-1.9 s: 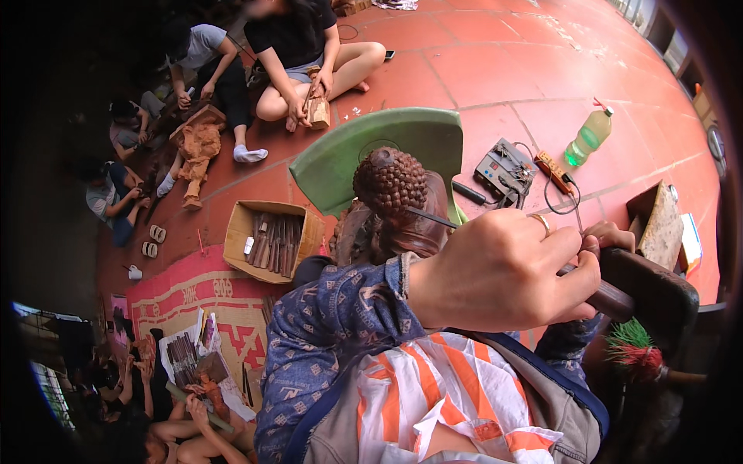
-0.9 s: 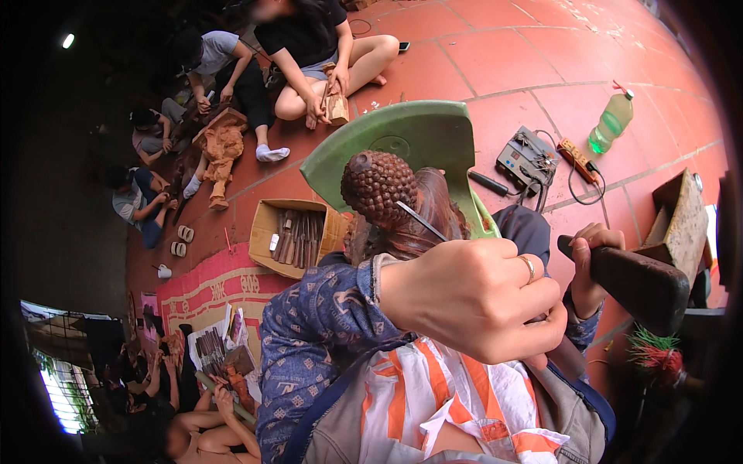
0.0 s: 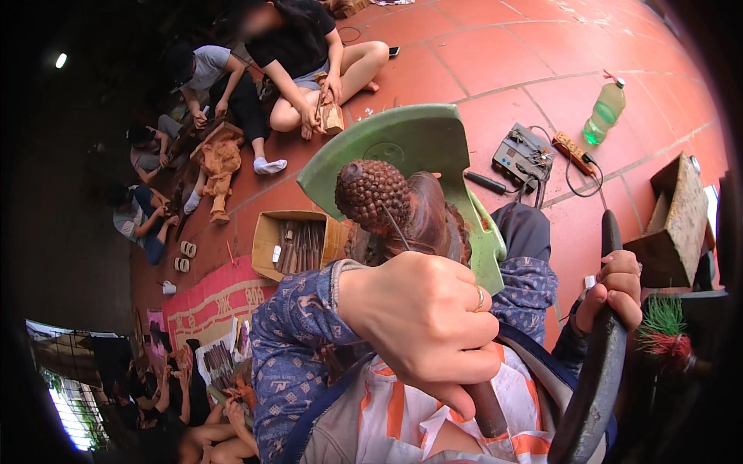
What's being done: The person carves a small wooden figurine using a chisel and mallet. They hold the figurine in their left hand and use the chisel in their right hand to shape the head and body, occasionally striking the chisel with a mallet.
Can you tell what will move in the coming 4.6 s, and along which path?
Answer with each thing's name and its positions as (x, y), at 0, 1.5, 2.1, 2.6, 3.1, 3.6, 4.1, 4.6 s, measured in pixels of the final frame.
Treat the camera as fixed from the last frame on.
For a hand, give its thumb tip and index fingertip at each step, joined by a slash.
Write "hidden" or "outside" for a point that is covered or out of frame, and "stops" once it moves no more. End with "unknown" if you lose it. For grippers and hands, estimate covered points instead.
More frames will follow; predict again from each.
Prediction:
chisel with a dark wooden handle: (447, 325) (445, 328) (416, 356) (437, 358) (494, 336) (516, 304) (520, 290) (523, 295)
dark flat wooden mallet: (602, 348) (610, 398) (607, 453) (592, 462) (632, 426) (645, 362) (662, 338) (668, 335)
left hand: (471, 406)/(466, 344) (446, 426)/(450, 355) (389, 457)/(431, 361) (413, 452)/(437, 355) (508, 420)/(520, 365) (550, 375)/(543, 311) (560, 362)/(557, 297) (566, 366)/(545, 301)
right hand: (596, 284)/(613, 294) (633, 307)/(646, 328) (657, 379)/(650, 416) (684, 371)/(671, 415) (681, 325)/(687, 354) (640, 263)/(658, 282) (636, 252)/(653, 266) (639, 255)/(655, 269)

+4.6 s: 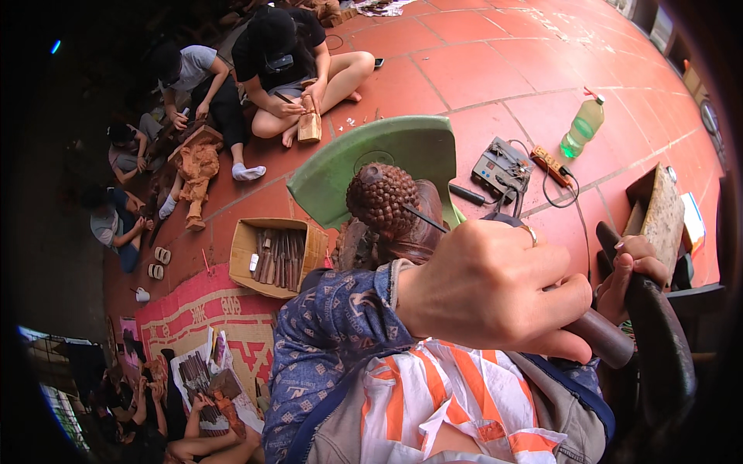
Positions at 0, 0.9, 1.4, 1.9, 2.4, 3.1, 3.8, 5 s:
chisel with a dark wooden handle: (528, 290) (531, 262) (530, 208) (534, 180) (540, 167) (537, 200) (479, 255) (471, 241)
dark flat wooden mallet: (652, 319) (627, 290) (611, 204) (638, 183) (643, 165) (636, 173) (553, 276) (532, 263)
left hand: (570, 348)/(549, 293) (567, 301)/(580, 262) (566, 226)/(575, 175) (590, 194)/(587, 131) (595, 176)/(585, 112) (580, 210)/(594, 172) (515, 279)/(527, 252) (515, 265)/(515, 229)
right hand: (621, 253)/(636, 264) (580, 234)/(594, 242) (573, 208)/(581, 189) (592, 186)/(598, 169) (599, 169)/(606, 160) (599, 181)/(604, 170) (502, 271)/(514, 269) (481, 275)/(492, 252)

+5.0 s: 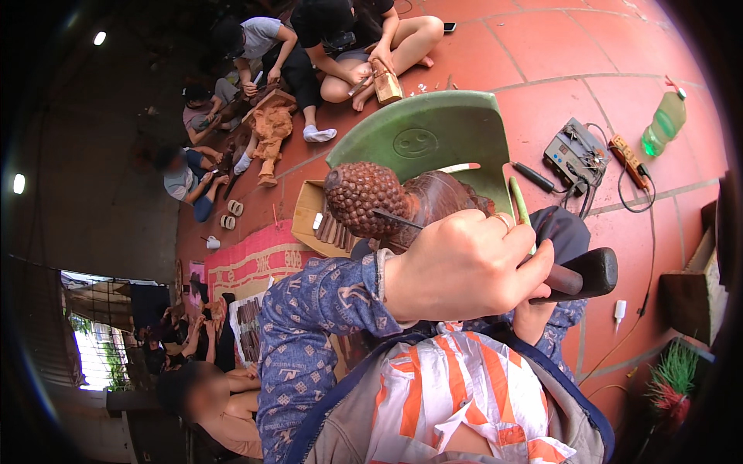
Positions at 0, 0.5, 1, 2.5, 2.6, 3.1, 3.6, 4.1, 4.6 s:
chisel with a dark wooden handle: (488, 249) (491, 244) (499, 284) (480, 346) (473, 343) (338, 396) (336, 411) (464, 331) (502, 295)
dark flat wooden mallet: (575, 280) (588, 281) (591, 283) (578, 284) (568, 251) (509, 241) (505, 258) (491, 225) (491, 225)
left hand: (533, 290)/(542, 246) (535, 281)/(547, 238) (537, 308)/(567, 296) (521, 369)/(556, 364) (512, 373)/(546, 357) outside outside (435, 339)/(453, 313) (384, 319)/(374, 267)
right hand: (515, 280)/(536, 255) (521, 273)/(542, 245) (526, 276)/(539, 264) (534, 269)/(546, 268) (524, 267)/(538, 260) (506, 279)/(529, 246) (508, 270)/(527, 239) (494, 397)/(480, 312) (477, 322)/(475, 300)

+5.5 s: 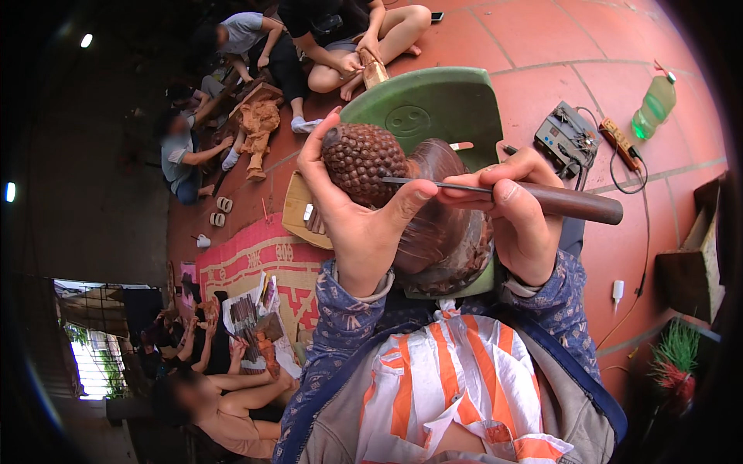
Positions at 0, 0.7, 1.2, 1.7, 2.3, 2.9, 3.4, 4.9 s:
chisel with a dark wooden handle: (511, 195) (519, 207) (509, 216) (505, 221) (501, 240) (479, 265) (510, 270) (497, 106)
left hand: (439, 186)/(330, 122) (438, 199)/(330, 126) (443, 201)/(332, 125) (441, 200)/(331, 125) (443, 212)/(330, 122) (434, 227)/(323, 123) (419, 274)/(374, 231) (431, 218)/(325, 151)
right hand: (496, 179)/(488, 180) (520, 215)/(526, 187) (485, 215)/(494, 200) (476, 219)/(488, 202) (470, 239)/(487, 216) (442, 264)/(465, 240) (480, 287)/(498, 255) (437, 121)/(457, 130)

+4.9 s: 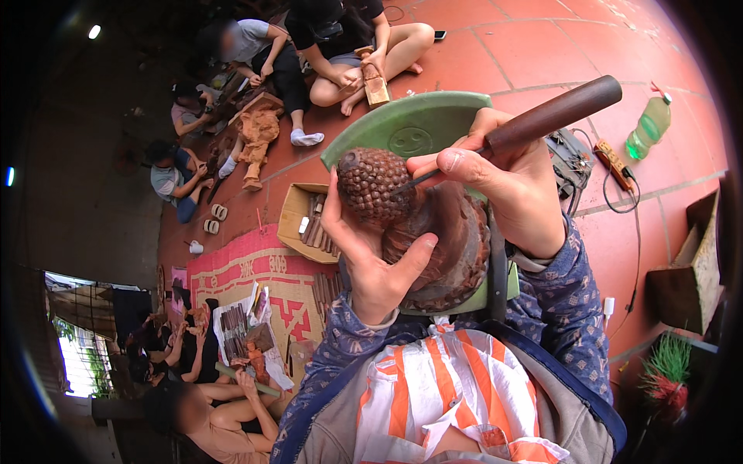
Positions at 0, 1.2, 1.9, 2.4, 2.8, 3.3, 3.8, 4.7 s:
chisel with a dark wooden handle: (505, 137) (538, 195) (507, 262) (500, 216) (494, 206) (495, 199) (498, 202) (498, 217)
left hand: (434, 238)/(336, 169) (430, 255)/(360, 219) (391, 277)/(381, 262) (453, 214)/(333, 128) (443, 196)/(343, 133) (446, 207)/(341, 139) (446, 203)/(343, 138) (445, 210)/(344, 138)
right hand: (449, 149)/(466, 157) (471, 216)/(479, 209) (497, 301)/(486, 279) (513, 237)/(486, 236) (503, 230)/(490, 223) (507, 220)/(492, 219) (507, 218)/(493, 216) (502, 247)/(491, 232)

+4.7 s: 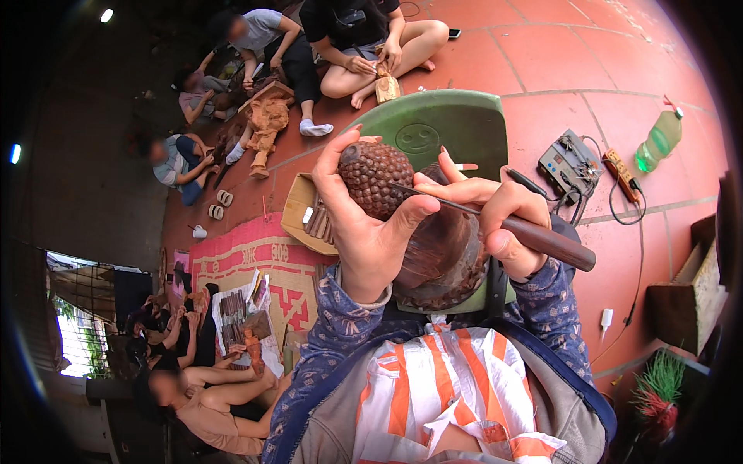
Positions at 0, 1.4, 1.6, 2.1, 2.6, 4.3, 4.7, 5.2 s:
chisel with a dark wooden handle: (499, 220) (510, 285) (511, 305) (381, 283) (304, 310) (273, 275) (301, 294) (306, 303)
left hand: (445, 210)/(348, 131) (388, 279)/(370, 259) (435, 322)/(424, 289) (446, 316)/(438, 306) (370, 294)/(348, 281) (350, 227)/(318, 227) (355, 228)/(321, 233) (366, 224)/(339, 227)
right hand: (501, 252)/(491, 235) (503, 331)/(497, 291) (481, 348)/(490, 302) (443, 333)/(462, 300) (447, 269)/(456, 263) (391, 244)/(393, 140) stops

